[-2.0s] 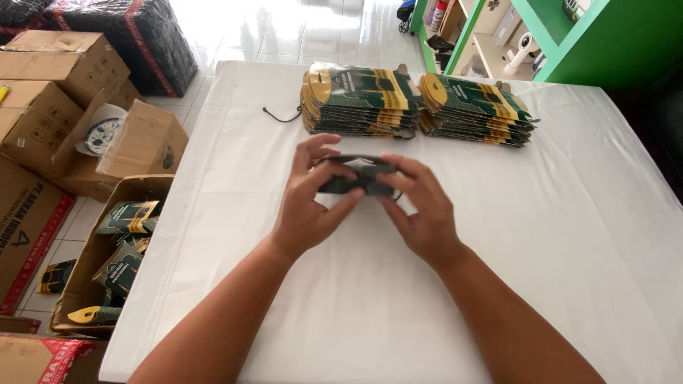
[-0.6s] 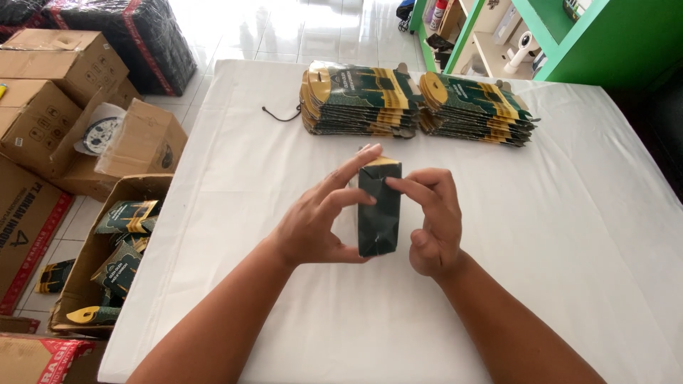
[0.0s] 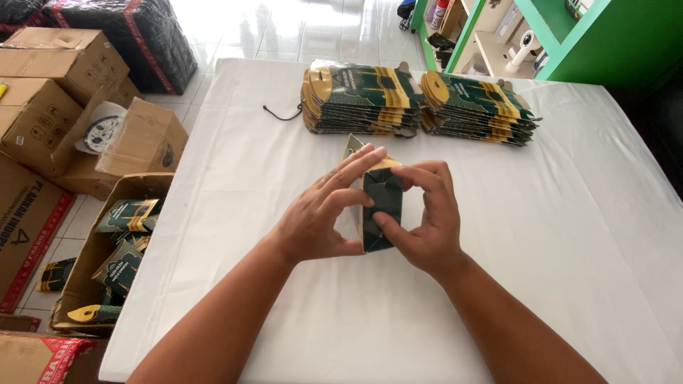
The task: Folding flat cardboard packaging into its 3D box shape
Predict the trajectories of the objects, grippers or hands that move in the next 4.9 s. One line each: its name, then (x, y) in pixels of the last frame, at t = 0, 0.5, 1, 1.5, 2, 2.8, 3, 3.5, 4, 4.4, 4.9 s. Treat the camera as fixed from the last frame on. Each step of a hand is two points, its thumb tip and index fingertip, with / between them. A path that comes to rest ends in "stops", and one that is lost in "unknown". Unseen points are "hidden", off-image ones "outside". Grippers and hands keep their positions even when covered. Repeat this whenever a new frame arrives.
green and gold gift box: (379, 203) (379, 199) (373, 171) (373, 191) (374, 193) (375, 138) (377, 175) (365, 178) (371, 194) (373, 175) (366, 176)
left hand: (385, 243)/(375, 204) (388, 237)/(371, 199) (384, 232)/(347, 149) (367, 216)/(359, 162) (366, 216)/(361, 177) (350, 168)/(320, 141) (370, 187)/(337, 127) (372, 205)/(335, 141) (381, 216)/(359, 156) (386, 219)/(346, 139) (377, 202)/(371, 163)
right hand: (380, 212)/(397, 167) (388, 201)/(389, 166) (379, 205)/(413, 150) (386, 217)/(399, 162) (389, 213)/(399, 177) (414, 166)/(450, 135) (409, 169)/(433, 147) (425, 177)/(414, 153) (385, 238)/(384, 188) (399, 192)/(409, 170) (388, 188)/(386, 160)

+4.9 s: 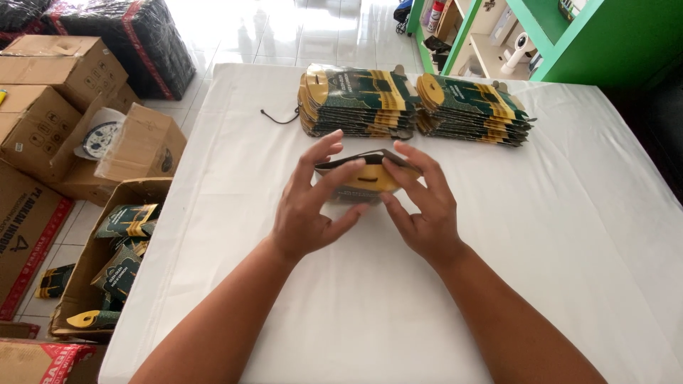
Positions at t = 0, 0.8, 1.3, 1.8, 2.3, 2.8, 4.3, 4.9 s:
green and gold gift box: (362, 178) (363, 178) (364, 177) (364, 180) (363, 175) (367, 191) (101, 276) (101, 276)
left hand: (374, 203)/(367, 165) (351, 183)/(345, 165) (349, 184)/(340, 145) (352, 186)/(353, 169) (352, 183)/(346, 175) (364, 205)/(329, 133) (260, 149)/(257, 137) (370, 191)/(365, 184)
right hand: (384, 189)/(381, 162) (387, 184)/(396, 162) (388, 185)/(397, 154) (381, 188)/(390, 181) (395, 183)/(400, 158) (399, 180)/(434, 146) (357, 208)/(354, 200) (490, 121)/(491, 114)

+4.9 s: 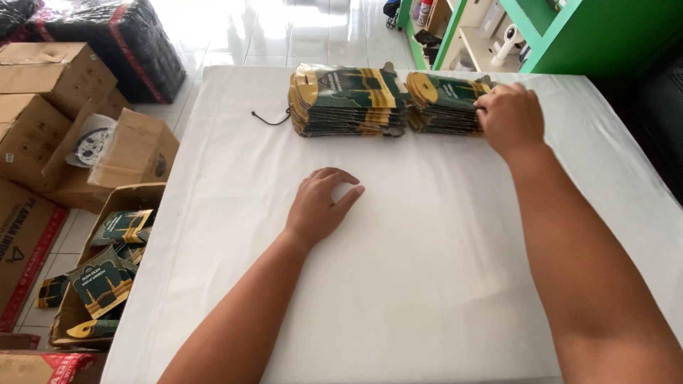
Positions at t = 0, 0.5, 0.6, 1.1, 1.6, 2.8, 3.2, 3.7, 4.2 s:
green and gold gift box: (457, 93) (511, 73) (421, 114) (371, 162) (360, 171) (371, 196) (369, 184) (381, 181) (381, 182)
left hand: (363, 188)/(358, 182) (338, 168)/(348, 164) (320, 158)/(324, 133) (365, 194)/(345, 149) (387, 231)/(339, 134) (341, 199)/(351, 186) (347, 173)/(350, 143) (388, 234)/(383, 193) (373, 215)/(372, 202)
right hand: (479, 114)/(480, 107) (532, 86)/(535, 89) (458, 130)/(483, 115) (388, 178)/(386, 151) (355, 203)/(359, 146) (407, 194)/(405, 181) (397, 209)/(382, 190) (392, 219)/(391, 190) (383, 210)/(392, 199)

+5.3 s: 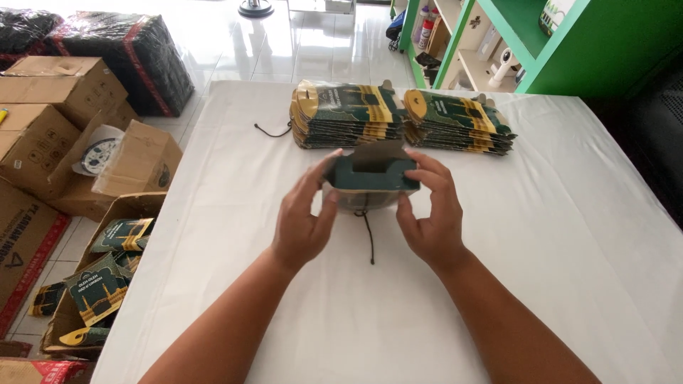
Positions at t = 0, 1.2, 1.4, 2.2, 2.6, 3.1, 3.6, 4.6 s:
green and gold gift box: (371, 178) (364, 196) (365, 194) (363, 183) (365, 183) (379, 198) (378, 200) (364, 194)
left hand: (334, 190)/(337, 154) (370, 241)/(345, 203) (371, 237)/(347, 204) (358, 225)/(346, 215) (350, 202)/(347, 183) (365, 216)/(368, 203) (365, 224)/(346, 210) (347, 210)/(367, 189)
right hand: (400, 191)/(408, 173) (364, 244)/(368, 218) (367, 230)/(398, 205) (373, 231)/(364, 221) (405, 222)/(409, 184) (366, 212)/(379, 205) (372, 209)/(383, 215) (391, 200)/(374, 182)

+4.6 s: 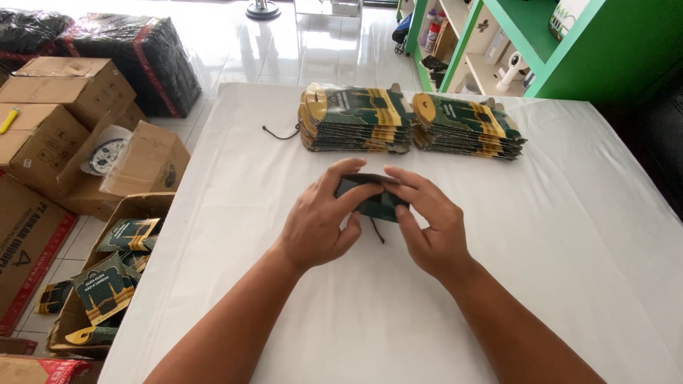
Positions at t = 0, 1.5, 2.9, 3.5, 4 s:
green and gold gift box: (372, 197) (375, 181) (387, 214) (385, 207) (379, 192)
left hand: (354, 213)/(375, 192) (366, 209)/(358, 183) (380, 253)/(389, 212) (377, 244)/(379, 204) (381, 228)/(371, 192)
right hand: (399, 204)/(383, 186) (399, 200)/(403, 173) (428, 246)/(403, 184) (396, 208)/(398, 176) (375, 227)/(410, 165)

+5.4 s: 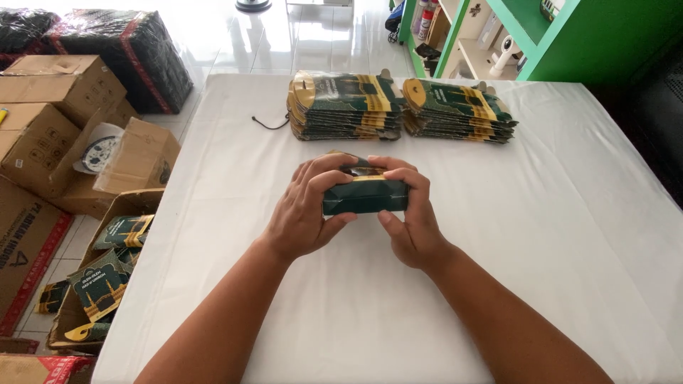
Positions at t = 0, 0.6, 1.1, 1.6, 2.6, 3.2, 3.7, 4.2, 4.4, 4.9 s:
green and gold gift box: (365, 191) (373, 153) (365, 165) (351, 176) (362, 181) (363, 187) (361, 188) (362, 191) stops
left hand: (363, 219)/(350, 178) (340, 173)/(315, 139) (347, 178)/(313, 130) (369, 206)/(324, 136) (360, 199)/(353, 181) (350, 190)/(347, 177) (345, 190)/(339, 175) (343, 187)/(335, 184) (347, 193)/(337, 185) (360, 187)/(362, 171)
right hand: (377, 211)/(389, 174) (396, 170)/(444, 138) (402, 165)/(427, 141) (415, 163)/(407, 163) (389, 186)/(390, 160) (380, 190)/(378, 171) (385, 187)/(397, 162) (381, 190)/(396, 178) (377, 195)/(389, 187) (372, 197)/(377, 173)

